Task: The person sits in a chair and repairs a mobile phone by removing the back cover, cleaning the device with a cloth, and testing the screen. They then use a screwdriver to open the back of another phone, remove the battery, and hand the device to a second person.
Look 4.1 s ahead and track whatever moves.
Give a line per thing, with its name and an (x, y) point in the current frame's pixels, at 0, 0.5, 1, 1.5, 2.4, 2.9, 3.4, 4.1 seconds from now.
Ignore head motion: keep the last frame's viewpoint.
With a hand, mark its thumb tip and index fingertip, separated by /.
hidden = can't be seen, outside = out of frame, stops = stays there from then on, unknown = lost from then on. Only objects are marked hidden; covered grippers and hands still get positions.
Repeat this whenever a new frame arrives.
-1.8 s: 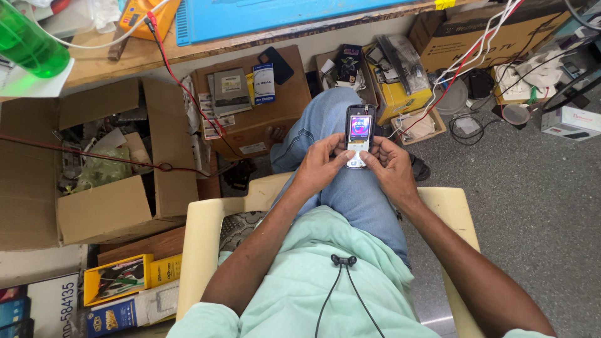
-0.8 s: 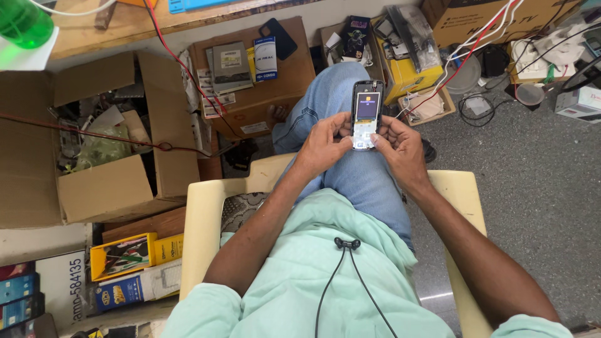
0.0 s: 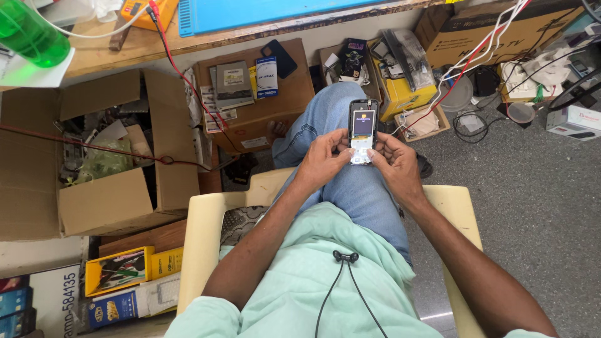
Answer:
keypad phone body: (362, 132) (362, 132) (362, 131) (363, 133) (363, 134) (363, 135) (362, 137) (349, 131)
left hand: (353, 151)/(358, 139) (356, 150)/(357, 135) (355, 149)/(357, 136) (357, 150)/(358, 136) (356, 151)/(357, 137) (356, 151)/(357, 138) (356, 152)/(352, 133) (326, 123)/(352, 124)
right hand: (368, 153)/(368, 134) (372, 151)/(369, 136) (370, 151)/(369, 137) (370, 151)/(368, 137) (370, 153)/(368, 139) (364, 156)/(365, 141) (364, 154)/(364, 143) (359, 142)/(349, 120)

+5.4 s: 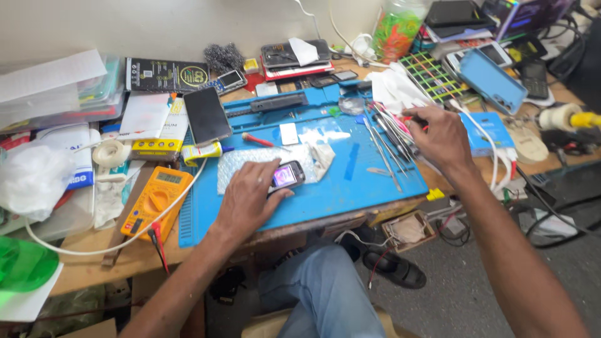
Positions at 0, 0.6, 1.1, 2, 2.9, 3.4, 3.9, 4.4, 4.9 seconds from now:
keypad phone body: (282, 177) (280, 185) (288, 199) stops
black phone front cover with keypad: hidden hidden hidden (373, 149) (354, 200) (353, 195) (367, 228) (350, 215) (393, 268)
small white cleaning cloth: hidden (380, 89) (393, 123) hidden (352, 191) (348, 208) (354, 181) (378, 228) (419, 303)
left hand: (290, 195)/(279, 160) (290, 202)/(278, 160) (301, 99)/(301, 102) (331, 140)/(351, 132) (332, 191)/(359, 178) (331, 190)/(362, 178) (319, 200)/(370, 180) (320, 198)/(354, 175) (390, 294)/(381, 239)
right hand: (409, 124)/(408, 114) (385, 93)/(389, 90) (406, 126)/(397, 111) (395, 149)/(383, 141) (362, 204)/(349, 194) (359, 224)/(348, 214) (365, 212)/(355, 199) (397, 235)/(388, 225) (417, 298)/(417, 271)

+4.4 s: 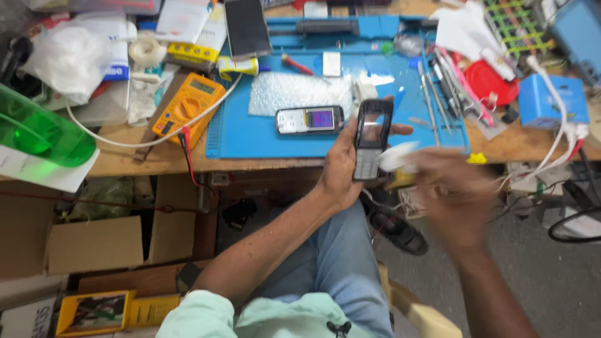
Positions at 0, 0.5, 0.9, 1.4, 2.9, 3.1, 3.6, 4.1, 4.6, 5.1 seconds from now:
black phone front cover with keypad: (372, 139) (405, 192) (377, 182) (370, 178) (384, 198) (453, 317) (375, 200) (385, 239) (374, 181) (375, 108)
small white cleaning cloth: (398, 156) (420, 229) (388, 217) (382, 183) (473, 209) (511, 253) (371, 193) (452, 91) (414, 64) (414, 64)
left hand: (345, 113)/(388, 99) (396, 212)/(401, 161) (370, 179)/(377, 143) (350, 164)/(384, 148) (352, 166)/(385, 147) (362, 193)/(404, 182) (353, 187)/(386, 188) (353, 215)/(391, 209) (360, 212)/(352, 142) (299, 138)/(297, 100)
right hand: (416, 167)/(410, 153) (420, 226)/(427, 202) (394, 220)/(397, 204) (358, 217)/(373, 170) (482, 221)/(505, 213) (523, 248)/(527, 245) (389, 207)/(381, 194) (468, 107)/(475, 85) (390, 195)/(395, 165) (415, 75)/(425, 62)

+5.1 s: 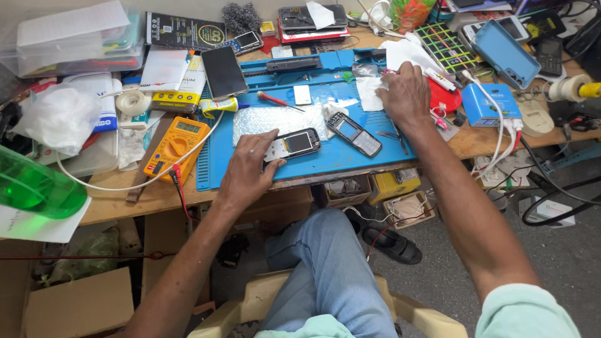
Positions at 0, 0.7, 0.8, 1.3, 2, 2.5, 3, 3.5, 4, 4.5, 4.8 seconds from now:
keypad phone body: (291, 146) (286, 144) (289, 148) (290, 140) (280, 144) (279, 145) (285, 142) (288, 142) (288, 143) (283, 146) (281, 144)
small white cleaning cloth: (371, 93) (371, 93) (371, 93) (369, 50) (279, 118) (282, 124) (287, 120) (306, 146) (279, 145) (282, 139) (294, 134)
white tissue sheet: (406, 53) (397, 53) (395, 59) (392, 48) stops
left hand: (283, 163)/(276, 130) (281, 162)/(271, 128) (282, 164)/(273, 129) (284, 158)/(275, 126) (285, 160)/(271, 128) (285, 160)/(272, 129) (286, 160)/(272, 128) (285, 161)/(271, 128) (282, 160)/(269, 128) (285, 159)/(269, 125) (282, 163)/(265, 123)
right hand: (378, 94)/(384, 81) (412, 59)/(414, 51) (400, 64)/(402, 59) (404, 51)/(398, 44) (284, 178)/(292, 135) (288, 180)/(297, 138) (296, 172)/(301, 137) (328, 126)/(321, 116) (286, 175)/(295, 135) (284, 172)/(294, 131) (292, 175)/(304, 133)

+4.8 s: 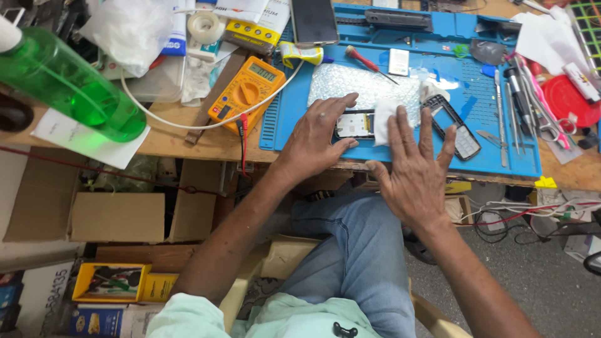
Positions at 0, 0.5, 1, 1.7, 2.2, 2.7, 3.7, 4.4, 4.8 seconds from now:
keypad phone body: (364, 124) (373, 125) (371, 126) (363, 195) (377, 220) (385, 226) (389, 229) (390, 247) (387, 248)
black phone front cover with keypad: (452, 127) (452, 127) (452, 127) (454, 140) (440, 221) (397, 227) (396, 232) (398, 250) (394, 252)
small white cleaning cloth: (392, 119) (349, 122) (429, 137) (499, 106) (499, 106) hidden hidden hidden hidden
left hand: (356, 144)/(355, 93) (339, 146)/(352, 81) (354, 150)/(354, 88) (371, 225)/(364, 179) (346, 213)/(372, 198) (364, 228)/(376, 202) (375, 234)/(375, 206) (386, 243)/(390, 223) (383, 235)/(393, 230)
right hand: (365, 163)/(392, 118) (332, 166)/(352, 114) (473, 128)/(471, 120) (450, 150)/(465, 127) (460, 243)/(437, 216) (385, 252)/(396, 230) (385, 258)/(404, 238) (403, 235)/(407, 217) (398, 234)/(404, 219)

